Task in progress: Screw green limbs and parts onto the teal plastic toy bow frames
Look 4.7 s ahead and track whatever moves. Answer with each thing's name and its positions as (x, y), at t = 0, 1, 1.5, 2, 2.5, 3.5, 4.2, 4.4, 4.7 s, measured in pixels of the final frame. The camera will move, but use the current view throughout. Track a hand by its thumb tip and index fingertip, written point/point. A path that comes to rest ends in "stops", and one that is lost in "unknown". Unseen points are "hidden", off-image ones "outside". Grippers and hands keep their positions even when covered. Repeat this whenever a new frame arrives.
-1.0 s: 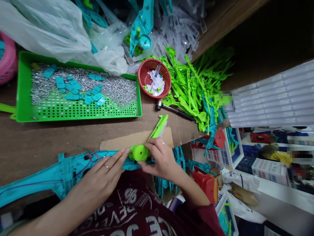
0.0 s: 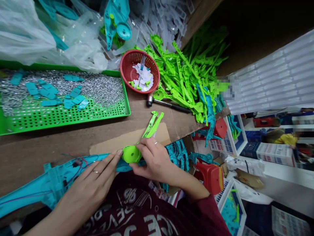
green plastic bow limb: (144, 141) (142, 138) (147, 135) (147, 137) (144, 140) (147, 140) (148, 140) stops
teal toy bow frame: (52, 185) (52, 186) (53, 187) (62, 189) (60, 188) (58, 184) (58, 182) (58, 182) (60, 179)
left hand: (109, 178)/(121, 166) (119, 172)/(132, 155) (118, 173)/(132, 158) (114, 173)/(133, 162) (114, 171)/(135, 163) (121, 168)/(137, 156) (133, 171)/(144, 155) stops
right hand: (130, 163)/(135, 147) (143, 146)/(143, 134) (158, 113)/(159, 112) (159, 114)/(157, 116) (157, 120)/(157, 115) (160, 130)/(153, 124) (159, 116)/(163, 118) (182, 100)/(186, 112) (182, 93)/(177, 113)

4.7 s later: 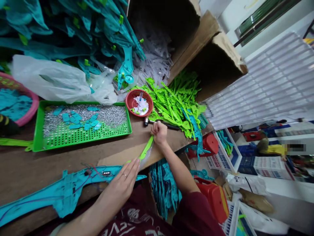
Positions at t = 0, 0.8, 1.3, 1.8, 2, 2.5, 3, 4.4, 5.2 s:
green plastic bow limb: (145, 151) (143, 154) (141, 154) (138, 157) (138, 158) (137, 156) (137, 155) (141, 149) (141, 149)
small black-handled hammer: (164, 125) (159, 125) (164, 145) (160, 149) (149, 162) (158, 162) (153, 184) (134, 125) (134, 125)
yellow electric screwdriver: (7, 127) (7, 127) (7, 127) (7, 127) (7, 127) (7, 127) (7, 127) (7, 127) (132, 93)
teal toy bow frame: (67, 191) (62, 194) (62, 191) (58, 196) (56, 194) (53, 196) (54, 194) (43, 183) (19, 197)
left hand: (129, 182)/(139, 166) (128, 183)/(137, 168) (126, 184)/(137, 169) (124, 186)/(133, 172) (125, 187)/(132, 172) (124, 182)/(130, 171) (120, 177)/(127, 169) (98, 177)/(102, 169) (82, 171)/(98, 158)
right hand: (166, 116)/(164, 129) (157, 125)/(156, 125) (167, 147)/(164, 137) (158, 155)/(155, 144) (153, 171)/(146, 159) (157, 177)/(149, 166) (154, 197)/(143, 189) (59, 94)/(42, 61) (105, 103)/(116, 91)

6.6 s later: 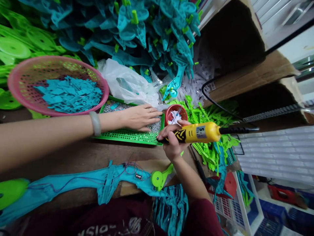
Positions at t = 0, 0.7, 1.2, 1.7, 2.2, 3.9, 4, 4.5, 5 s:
green plastic bow limb: (168, 171) (168, 171) (162, 172) (166, 168) (164, 168) (161, 166) (160, 166) (159, 164) (162, 168)
yellow electric screwdriver: (191, 134) (173, 127) (230, 170) (197, 208) (187, 133) (197, 138) (181, 131) (176, 128) (170, 125)
teal toy bow frame: (108, 180) (110, 179) (108, 177) (108, 179) (108, 178) (99, 177) (98, 178) (95, 177) (97, 181)
left hand: (152, 132)/(161, 124) (150, 208)/(156, 194) (144, 186)/(154, 177) (145, 189)/(154, 178) (146, 186)/(156, 175) (141, 190)/(151, 177) (141, 190)/(151, 176) (141, 189)/(150, 175) (143, 188)/(150, 176)
right hand: (169, 131)/(177, 122) (156, 127)/(164, 120) (186, 161)/(196, 147) (165, 191)/(169, 180) (166, 137)/(170, 130) (169, 139)/(173, 130) (160, 129)/(167, 121) (153, 128)/(159, 121) (152, 128)/(155, 124)

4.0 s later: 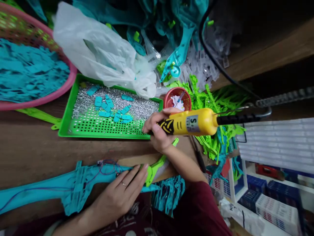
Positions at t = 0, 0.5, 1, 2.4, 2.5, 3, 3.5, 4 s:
green plastic bow limb: (158, 165) (157, 162) (159, 165) (162, 165) (159, 168) (158, 177) stops
yellow electric screwdriver: (185, 123) (177, 119) (174, 116) (221, 146) (236, 162) (169, 74) (24, 21) (24, 21)
teal toy bow frame: (78, 186) (76, 183) (76, 185) (76, 188) (71, 192) (49, 186) (43, 201) (62, 190)
left hand: (136, 187)/(148, 172) (136, 186)/(147, 171) (139, 184)/(147, 172) (135, 189)/(143, 177) (137, 186)/(145, 175) (97, 167)/(106, 155) (89, 180)/(96, 170) (92, 176)/(91, 160)
right hand: (155, 123)/(166, 111) (147, 121)/(156, 110) (145, 120)/(150, 114) (192, 143)/(200, 137) (196, 145)/(209, 136) (135, 84)/(145, 70) (102, 195)/(88, 195) (110, 175)/(102, 171)

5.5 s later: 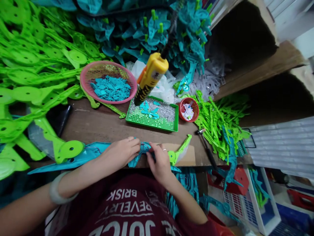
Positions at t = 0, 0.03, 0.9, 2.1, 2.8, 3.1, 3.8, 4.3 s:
left hand: (137, 151)/(138, 152) (138, 151)/(139, 150) (145, 147)/(142, 148) (144, 147)/(140, 150) (144, 147)/(140, 150) (143, 147)/(142, 147) stops
right hand: (149, 152)/(147, 143) (150, 153)/(148, 145) (153, 152)/(149, 148) (151, 153)/(149, 154) (151, 154)/(148, 150) (156, 151)/(154, 153) (172, 153)/(172, 158) (149, 157)/(156, 143)

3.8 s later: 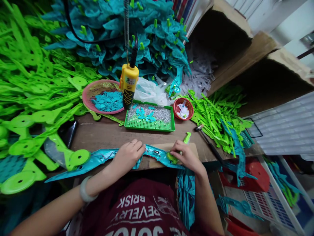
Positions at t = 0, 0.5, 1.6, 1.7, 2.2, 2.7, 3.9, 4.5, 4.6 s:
left hand: (141, 148)/(143, 148) (141, 149)/(142, 149) (147, 152)/(150, 149) (145, 154)/(149, 154) stops
right hand: (170, 150)/(172, 155) (149, 156)/(154, 142) (152, 151)/(150, 152) (153, 151)/(149, 151) (156, 149)/(153, 150) (161, 151)/(159, 154) (163, 158)/(160, 153) (164, 158)/(161, 156) (164, 159)/(161, 157)

